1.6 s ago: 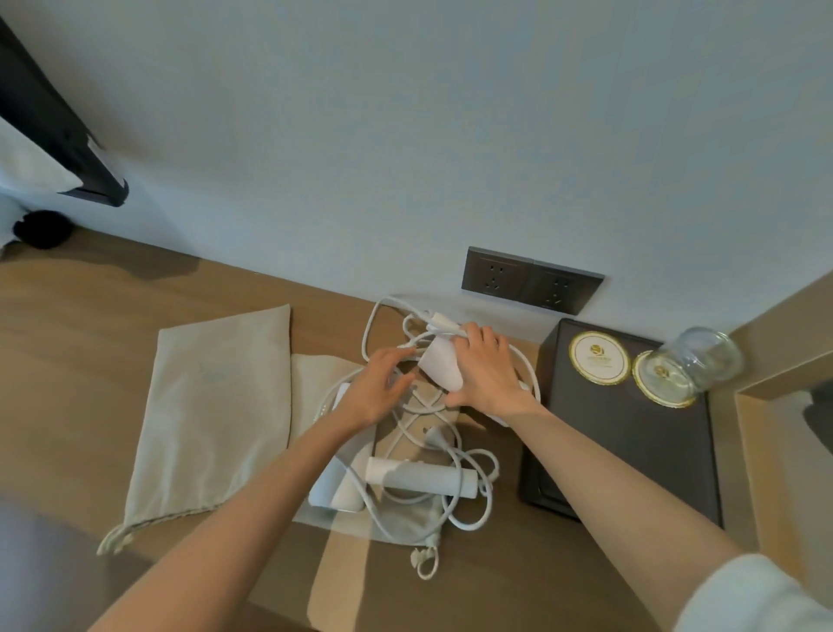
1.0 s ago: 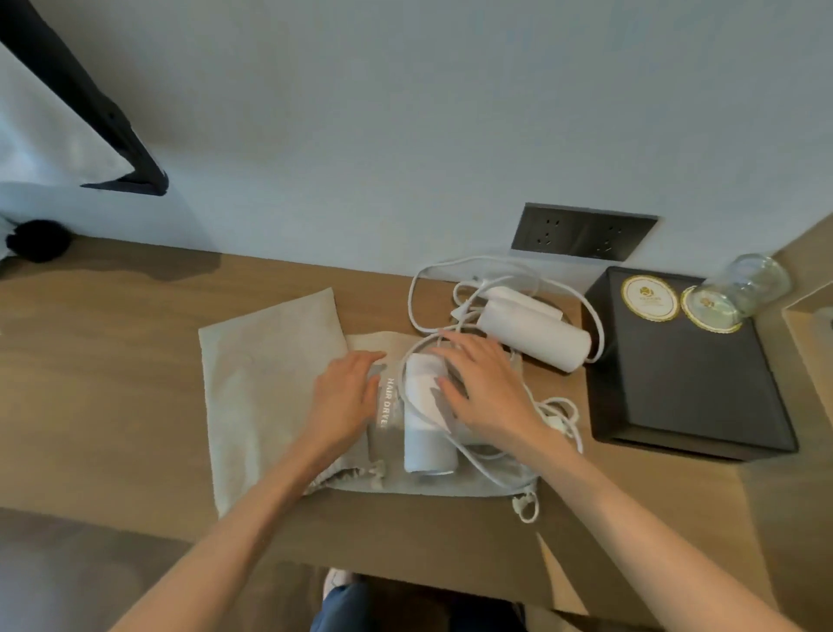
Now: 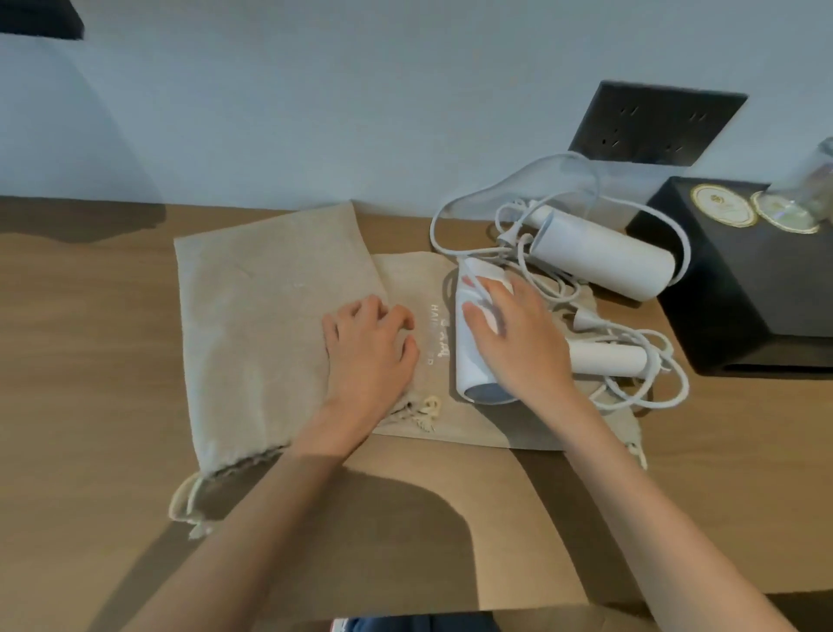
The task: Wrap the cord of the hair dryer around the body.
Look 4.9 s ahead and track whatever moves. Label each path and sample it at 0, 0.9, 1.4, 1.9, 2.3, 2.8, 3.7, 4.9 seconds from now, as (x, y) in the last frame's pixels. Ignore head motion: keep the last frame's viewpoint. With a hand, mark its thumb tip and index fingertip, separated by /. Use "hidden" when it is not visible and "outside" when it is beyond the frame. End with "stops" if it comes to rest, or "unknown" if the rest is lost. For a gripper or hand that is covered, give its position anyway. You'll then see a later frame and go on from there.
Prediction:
white folding hair dryer with cord: (484, 339) (484, 339) (452, 374) (447, 366) (445, 361) (426, 312) (414, 287) (464, 308)
left hand: (407, 334)/(406, 331) (412, 346)/(411, 331) (489, 392)/(449, 326) (490, 382)/(446, 360) (480, 376)/(454, 308) (442, 335)/(410, 269) (437, 325)/(402, 252) (468, 313)/(409, 239)
right hand: (470, 300)/(478, 274) (549, 360)/(544, 342) (544, 384)/(523, 392) (556, 354)/(550, 341) (541, 357)/(541, 330) (599, 355)/(591, 328) (737, 277)/(715, 262) (671, 260)/(696, 265)

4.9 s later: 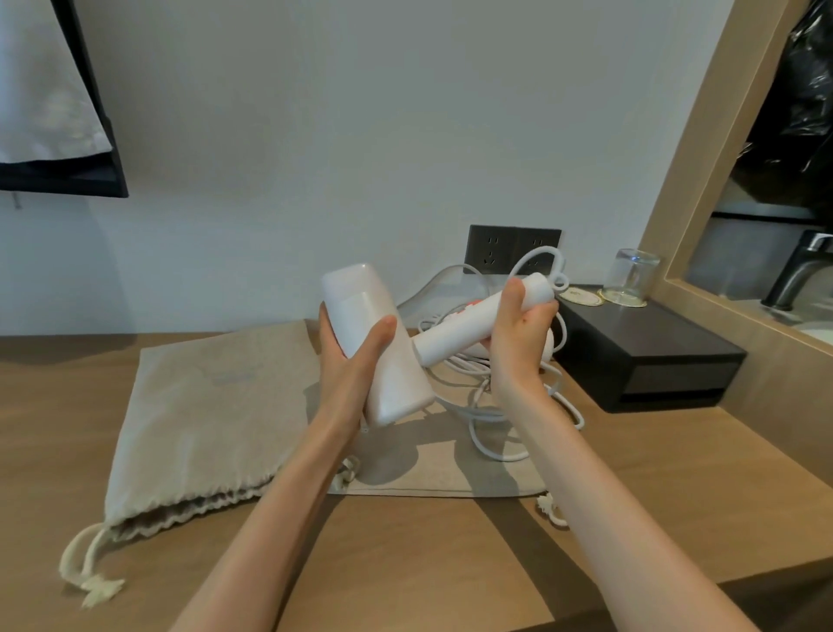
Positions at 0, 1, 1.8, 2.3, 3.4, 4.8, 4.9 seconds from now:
white folding hair dryer with cord: (397, 352) (432, 374) (419, 327) (390, 340) (412, 336) (384, 338) (402, 352)
left hand: (393, 324)/(348, 296) (455, 373)/(420, 296) (365, 312)/(369, 316) (334, 302)/(344, 296) (351, 306)/(384, 312) (355, 314)/(314, 298) (383, 323)/(342, 299)
right hand: (516, 277)/(535, 282) (474, 308)/(483, 309) (530, 321)/(524, 299) (517, 326)/(507, 351) (465, 347)/(443, 338) (485, 342)/(491, 335) (485, 349)/(491, 340)

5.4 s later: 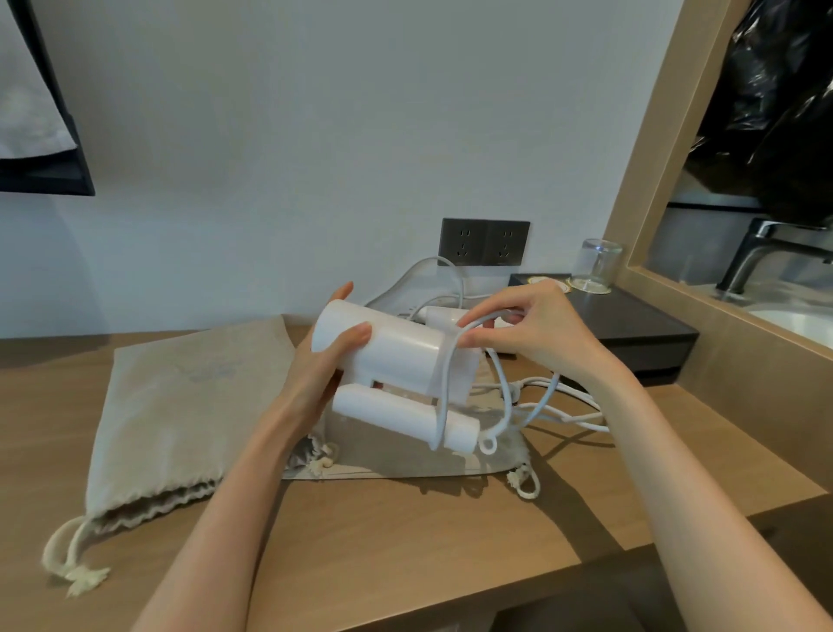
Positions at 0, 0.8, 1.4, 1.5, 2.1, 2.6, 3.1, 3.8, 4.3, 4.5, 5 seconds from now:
white folding hair dryer with cord: (401, 367) (388, 327) (334, 328) (328, 330) (382, 347) (410, 375) (413, 370) (363, 315) (343, 316) (353, 325) (381, 344)
left hand: (371, 327)/(358, 281) (335, 310)/(358, 315) (287, 315)/(287, 337) (288, 314)/(274, 337) (351, 315)/(318, 285) (387, 335)/(367, 277) (365, 320)/(386, 310) (323, 316)/(365, 331) (297, 319)/(319, 328) (308, 317)/(317, 331) (359, 318)/(317, 298)
right hand: (459, 338)/(458, 324) (453, 320)/(442, 321) (432, 368)/(430, 371) (439, 365)/(436, 366) (458, 321)/(465, 320) (453, 334)/(455, 333) (460, 308)/(442, 304) (435, 320)/(426, 301) (425, 357)/(439, 378) (426, 362)/(442, 384) (432, 377)/(452, 366)

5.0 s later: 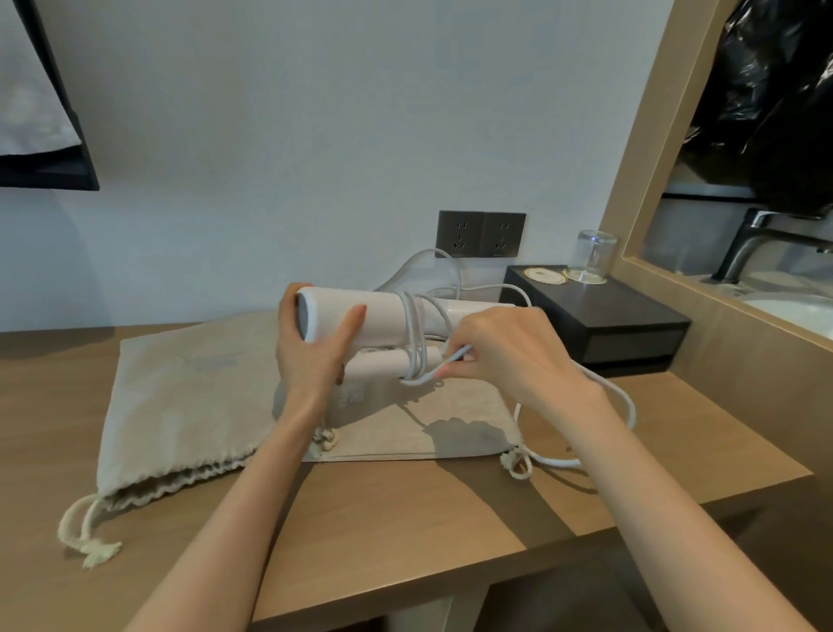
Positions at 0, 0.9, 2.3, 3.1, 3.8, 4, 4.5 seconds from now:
white folding hair dryer with cord: (377, 331) (419, 359) (349, 296) (346, 305) (395, 344) (413, 356) (409, 355)
left hand: (356, 306)/(315, 288) (388, 325)/(384, 280) (303, 308)/(334, 315) (325, 293)/(272, 284) (390, 323)/(360, 277) (392, 326)/(374, 278) (364, 314)/(375, 282)
right hand: (426, 362)/(446, 352) (476, 274)/(472, 268) (451, 342)/(446, 356) (435, 355)/(439, 368) (459, 257)/(472, 257) (458, 257)/(467, 255) (453, 264)/(452, 256)

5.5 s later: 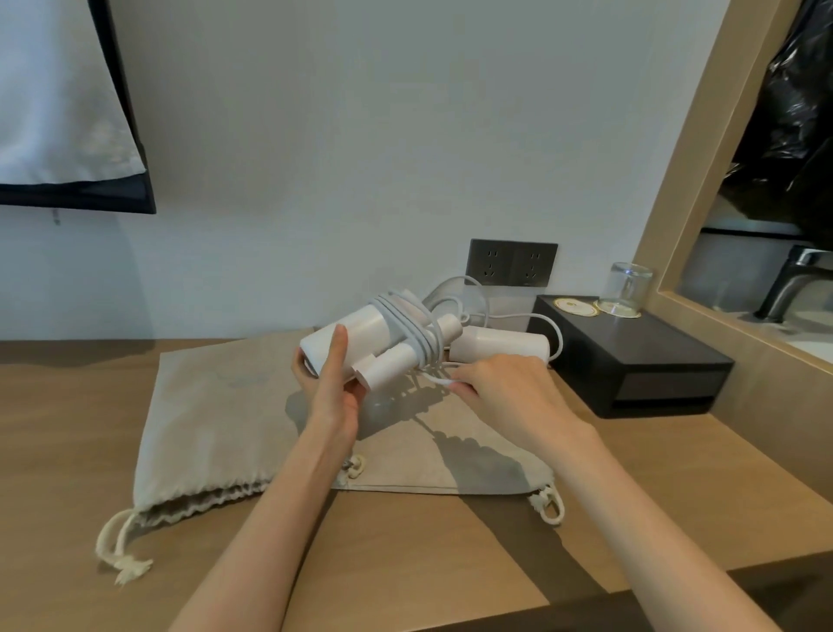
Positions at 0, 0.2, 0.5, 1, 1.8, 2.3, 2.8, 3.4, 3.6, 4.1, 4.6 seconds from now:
white folding hair dryer with cord: (377, 341) (384, 354) (394, 370) (405, 379) (398, 395) (386, 407) (385, 403) (372, 405) (374, 404) (374, 405) (446, 368)
left hand: (342, 330)/(319, 338) (355, 336)/(316, 336) (368, 349)/(327, 345) (384, 375)/(377, 348) (442, 410)/(419, 382) (453, 377)/(449, 330) (410, 340)/(431, 325) (382, 349)/(395, 362) (393, 345)/(392, 357) (399, 354)/(402, 348) (410, 332)/(421, 304)
right hand: (446, 375)/(455, 385) (449, 392)/(463, 402) (456, 406)/(473, 427) (477, 406)/(449, 415) (517, 331)/(498, 351) (508, 370)/(494, 375) (488, 364)/(479, 379) (466, 367)/(457, 382) (471, 368)/(459, 375) (482, 341)/(472, 345) (492, 228)/(487, 238)

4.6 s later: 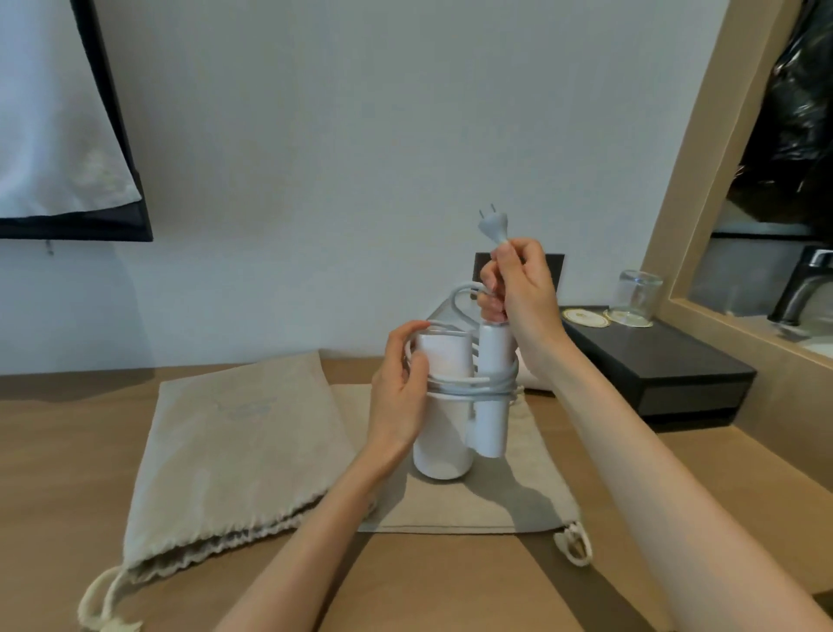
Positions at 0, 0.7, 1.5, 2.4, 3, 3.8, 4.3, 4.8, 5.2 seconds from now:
white folding hair dryer with cord: (459, 394) (470, 414) (452, 408) (455, 410) (458, 406) (436, 392) (432, 393) (454, 395) (462, 398)
left hand: (420, 356)/(430, 326) (447, 348)/(456, 328) (461, 375)/(452, 343) (466, 382)/(461, 345) (461, 371)/(451, 337) (434, 356)/(405, 327) (437, 356)/(401, 322) (448, 368)/(458, 316) (455, 374)/(470, 322)
right hand: (502, 245)/(497, 256) (551, 328)/(540, 333) (516, 404)/(534, 415) (497, 394)/(494, 404) (503, 386)/(504, 405) (547, 396)/(524, 415) (523, 340)/(520, 362) (507, 328)/(500, 352) (494, 341)/(485, 347)

